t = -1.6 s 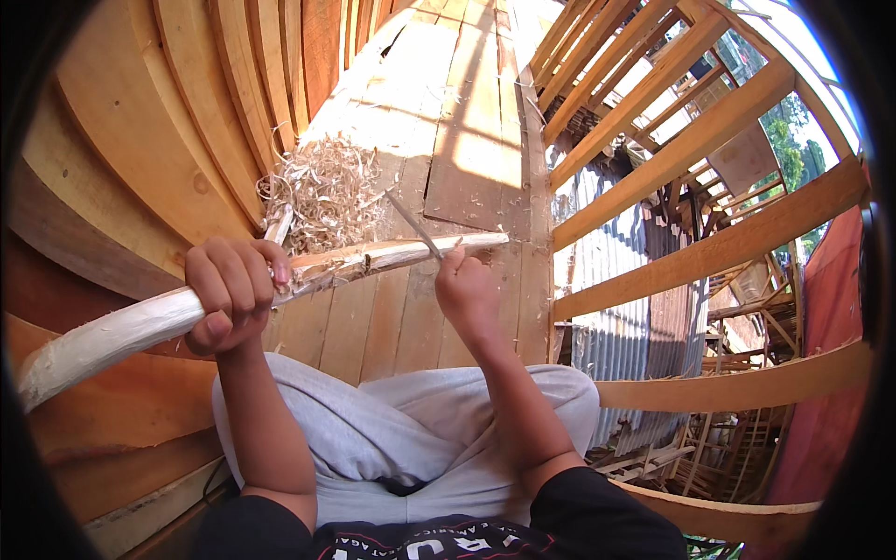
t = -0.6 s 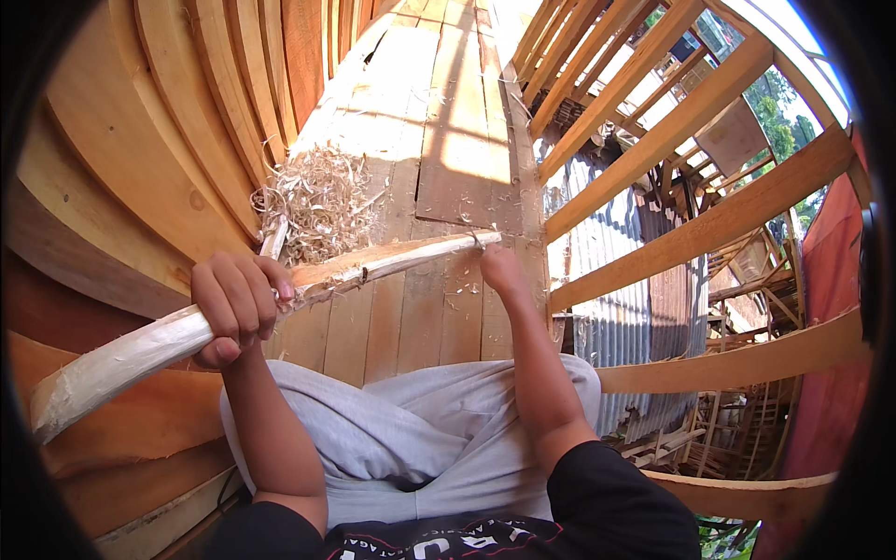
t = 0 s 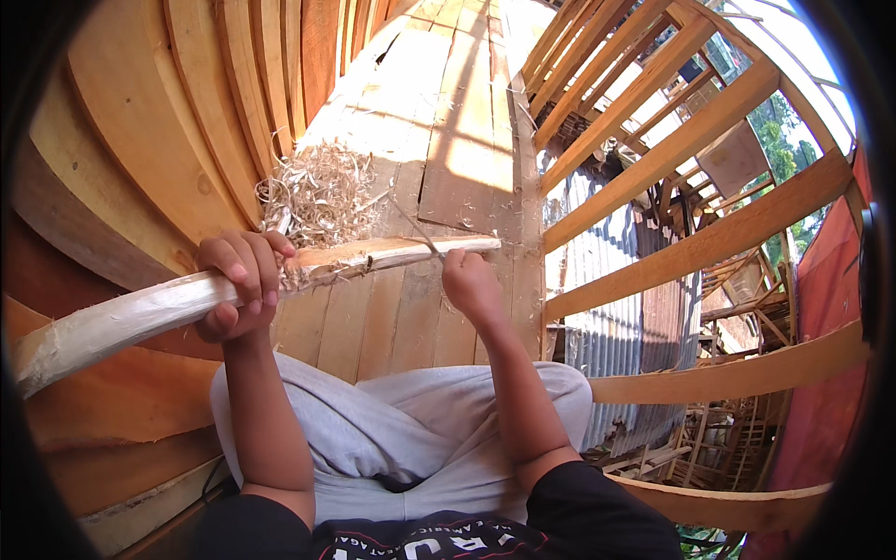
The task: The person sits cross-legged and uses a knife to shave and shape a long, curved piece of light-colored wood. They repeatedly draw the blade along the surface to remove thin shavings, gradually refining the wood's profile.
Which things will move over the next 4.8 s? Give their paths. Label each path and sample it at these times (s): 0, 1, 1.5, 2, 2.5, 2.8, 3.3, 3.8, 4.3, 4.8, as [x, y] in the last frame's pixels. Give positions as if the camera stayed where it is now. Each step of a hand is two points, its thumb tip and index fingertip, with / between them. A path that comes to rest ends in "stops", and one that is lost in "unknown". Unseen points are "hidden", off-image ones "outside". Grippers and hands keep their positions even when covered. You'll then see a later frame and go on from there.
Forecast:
long curved pale wooden stick: [305, 269] [312, 254] [318, 255] [310, 260] [309, 262] [319, 261] [318, 259] [315, 260] [318, 258] [327, 258]
knife with dark handle: [427, 242] [491, 240] [486, 238] [463, 239] [452, 238] [487, 240] [484, 240] [472, 238] [487, 238] [506, 249]
left hand: [227, 316]/[230, 263] [206, 262]/[229, 277] [212, 272]/[220, 284] [208, 292]/[216, 294] [210, 300]/[212, 299] [214, 298]/[215, 297] [217, 301]/[216, 297] [215, 307]/[216, 300] [223, 288]/[222, 285] [234, 278]/[237, 288]
right hand: [464, 252]/[465, 270] [498, 244]/[487, 261] [497, 244]/[485, 261] [480, 241]/[470, 264] [476, 242]/[467, 262] [492, 244]/[482, 262] [497, 246]/[486, 263] [486, 245]/[482, 262] [498, 245]/[490, 259] [514, 255]/[512, 267]

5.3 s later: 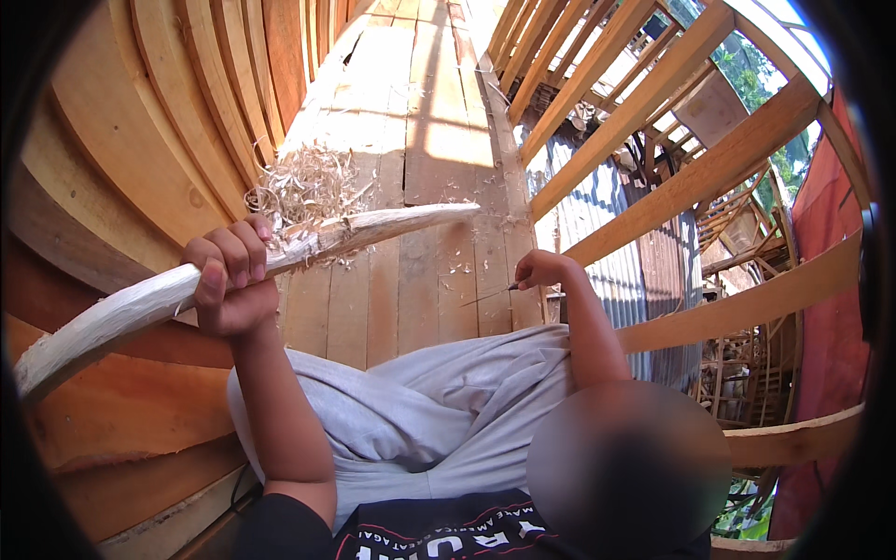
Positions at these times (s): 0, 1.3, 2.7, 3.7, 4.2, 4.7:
long curved pale wooden stick: [294, 251] [272, 257] [231, 231] [227, 262] [258, 280] [245, 277]
knife with dark handle: [501, 291] [509, 228] [453, 209] [499, 242] [513, 258] [480, 251]
left hand: [205, 271]/[216, 283] [135, 322]/[153, 334] [118, 331]/[143, 338] [136, 315]/[156, 326] [156, 327]/[175, 334] [159, 315]/[177, 321]
right hand: [520, 288]/[518, 280] [505, 245]/[509, 240] [441, 216]/[442, 218] [476, 251]/[476, 252] [476, 261]/[480, 257] [457, 254]/[462, 249]

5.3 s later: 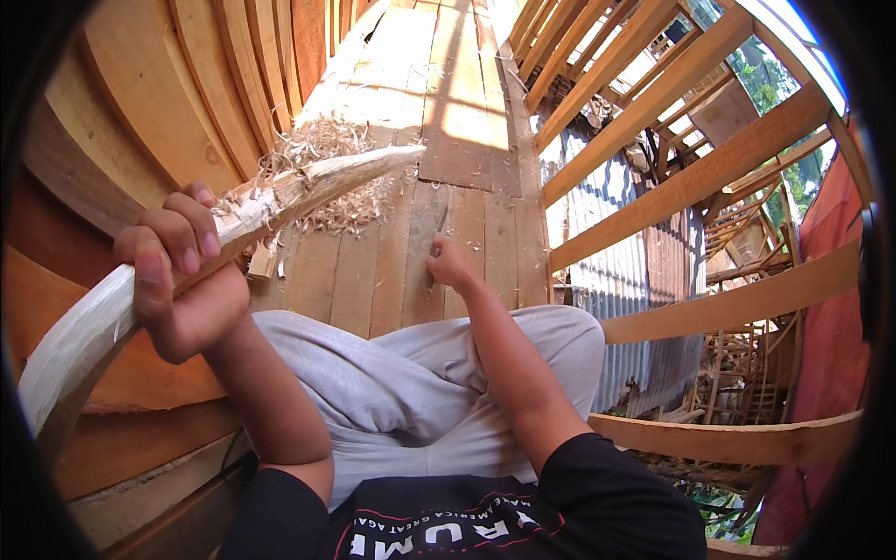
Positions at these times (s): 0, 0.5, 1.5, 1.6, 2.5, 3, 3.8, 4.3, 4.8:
knife with dark handle: [438, 248] [456, 241] [467, 268] [469, 257] [462, 253] [438, 272] [421, 276] [461, 242] [477, 220]
right hand: [431, 256]/[434, 244] [466, 245]/[467, 219] [471, 263]/[481, 250] [466, 257]/[478, 243] [465, 262]/[475, 237] [427, 275]/[441, 253] [424, 286]/[424, 265] [456, 252]/[462, 229] [465, 229]/[468, 211]

